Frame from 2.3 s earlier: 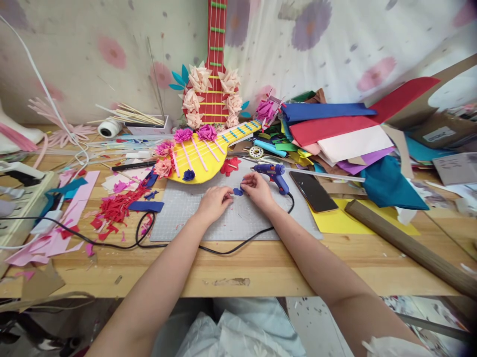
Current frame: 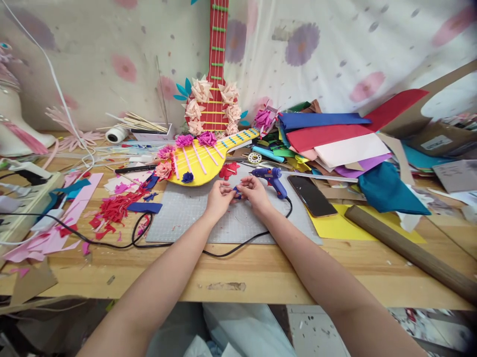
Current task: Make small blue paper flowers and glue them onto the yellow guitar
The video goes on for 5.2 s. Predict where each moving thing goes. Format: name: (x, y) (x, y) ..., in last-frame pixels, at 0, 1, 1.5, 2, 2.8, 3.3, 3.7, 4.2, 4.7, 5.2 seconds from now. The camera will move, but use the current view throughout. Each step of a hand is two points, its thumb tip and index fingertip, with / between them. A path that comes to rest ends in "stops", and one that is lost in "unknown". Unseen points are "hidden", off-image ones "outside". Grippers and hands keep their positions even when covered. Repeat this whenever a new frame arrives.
blue hot glue gun: (273, 176) (273, 176) (273, 176) (272, 175) (253, 184) (252, 184) (252, 184) (253, 184) (252, 185) (267, 173)
small blue paper petal: (235, 188) (237, 186) (233, 188) (228, 188) (223, 186) stops
left hand: (240, 190)/(229, 185) (231, 188)/(229, 184) (232, 188)/(227, 186) (230, 188)/(227, 187) (223, 187)/(220, 186) stops
right hand: (237, 186)/(243, 181) (238, 183)/(244, 180) (237, 189)/(238, 179) (264, 183)/(274, 183) (246, 191)/(250, 194) (246, 192)/(253, 196) (246, 192)/(252, 196) (246, 191)/(253, 196) (246, 192)/(251, 195) (257, 176)/(263, 183)

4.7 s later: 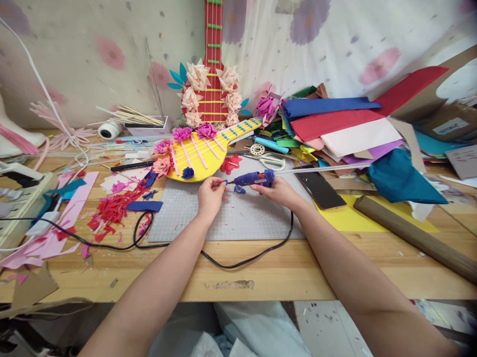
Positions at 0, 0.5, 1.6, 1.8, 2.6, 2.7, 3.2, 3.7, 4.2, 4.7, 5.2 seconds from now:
blue hot glue gun: (257, 178) (272, 165) stops
yellow paper guitar: (199, 155) (199, 155) (199, 155) (199, 155) (206, 159) stops
small blue paper petal: (226, 181) (227, 179) (218, 176) (222, 174) (211, 185) (210, 186) (210, 187) (208, 184) (208, 186) (206, 184) hidden
left hand: (228, 182)/(224, 182) (228, 179)/(224, 178) (218, 179)/(216, 177) (197, 171)/(194, 170) unknown
right hand: (250, 187)/(255, 190) (261, 169)/(267, 176) (217, 174)/(222, 176) (222, 173)/(229, 174) (210, 184)/(222, 183) (210, 185)/(222, 183) (212, 188)/(220, 183) (209, 186)/(218, 179) (210, 187)/(218, 180) (206, 187)/(213, 179) (208, 179)/(211, 176)

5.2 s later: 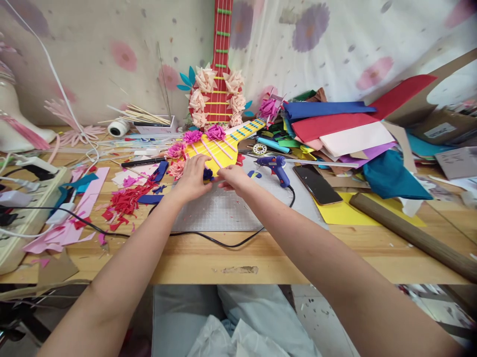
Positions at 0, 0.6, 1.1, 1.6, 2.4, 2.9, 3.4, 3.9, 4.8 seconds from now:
left hand: (209, 182)/(211, 160) (206, 179)/(213, 160) (199, 170)/(200, 148) (211, 178)/(212, 155) (237, 190)/(242, 179) (242, 184)/(239, 178) (241, 183)/(239, 178) (243, 185)/(240, 177) (245, 183)/(240, 180)
right hand: (215, 175)/(218, 172) (218, 171)/(218, 171) (223, 168)/(226, 165) (254, 172)/(258, 169) (242, 183)/(244, 175) (244, 180)/(247, 174) (241, 179)/(247, 175) (244, 177)/(248, 176) (274, 174)/(283, 174)

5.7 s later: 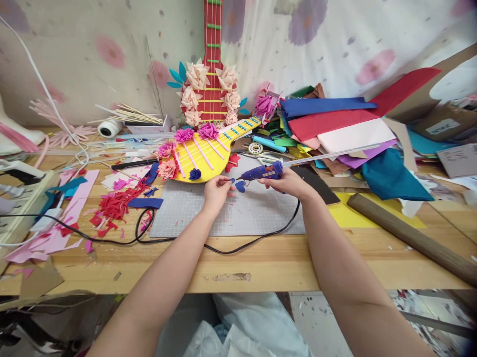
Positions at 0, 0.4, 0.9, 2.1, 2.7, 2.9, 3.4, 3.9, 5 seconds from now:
blue hot glue gun: (265, 172) (264, 172) (264, 172) (270, 170) (273, 164) stops
small blue paper petal: (233, 180) (233, 180) (233, 181) (233, 180) (230, 177) (230, 175) (221, 175) (222, 176) (206, 174)
left hand: (232, 181)/(230, 180) (232, 181)/(230, 180) (233, 182)/(231, 180) (234, 181)/(231, 180) (230, 180)/(225, 179) (230, 179)/(225, 178) (223, 178)/(220, 177) (223, 178)/(220, 179) (148, 165)/(143, 164)
right hand: (258, 181)/(263, 183) (257, 181)/(264, 185) (257, 181)/(263, 184) (262, 177)/(268, 182) (268, 178)/(282, 177) (243, 181)/(250, 180) (221, 177)/(225, 176) (222, 177)/(229, 173) (207, 175)/(213, 160)

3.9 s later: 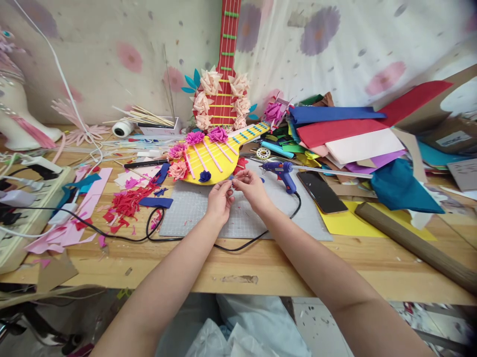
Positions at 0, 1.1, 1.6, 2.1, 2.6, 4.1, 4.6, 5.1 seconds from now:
small blue paper petal: (232, 178) (216, 177) (212, 177) hidden hidden hidden hidden hidden
left hand: (233, 181)/(229, 181) (161, 165)/(157, 164) (169, 169)/(164, 165) (169, 170)/(165, 165) (172, 170)/(167, 165) (243, 200)/(251, 183) (245, 201)/(249, 182) (242, 185)/(236, 183)
right hand: (231, 180)/(238, 176) (216, 177)/(222, 163) (210, 175)/(216, 164) unknown

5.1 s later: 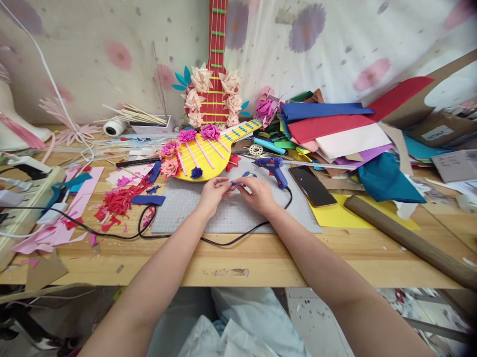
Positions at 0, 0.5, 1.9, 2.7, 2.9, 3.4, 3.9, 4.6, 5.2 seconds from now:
blue hot glue gun: (274, 166) (274, 165) (255, 176) (255, 175) (255, 175) (270, 165) stops
small blue paper petal: (233, 183) (228, 182) (224, 179) (225, 179) (225, 178) (226, 180) (223, 176) (218, 173) (223, 179)
left hand: (234, 182)/(228, 180) (230, 181)/(228, 180) (225, 177)/(222, 178) (224, 179)/(223, 179) (224, 179)/(223, 179) (229, 178)/(225, 179) (224, 176)/(219, 177) (219, 174)/(216, 174) (181, 167)/(177, 153)
right hand: (239, 186)/(234, 184) (273, 168)/(284, 170) (248, 182)/(255, 189) (247, 181)/(256, 189) (248, 181)/(256, 189) (260, 169)/(264, 175) (268, 176)/(282, 174) (218, 175)/(222, 174) (223, 179)/(230, 177)

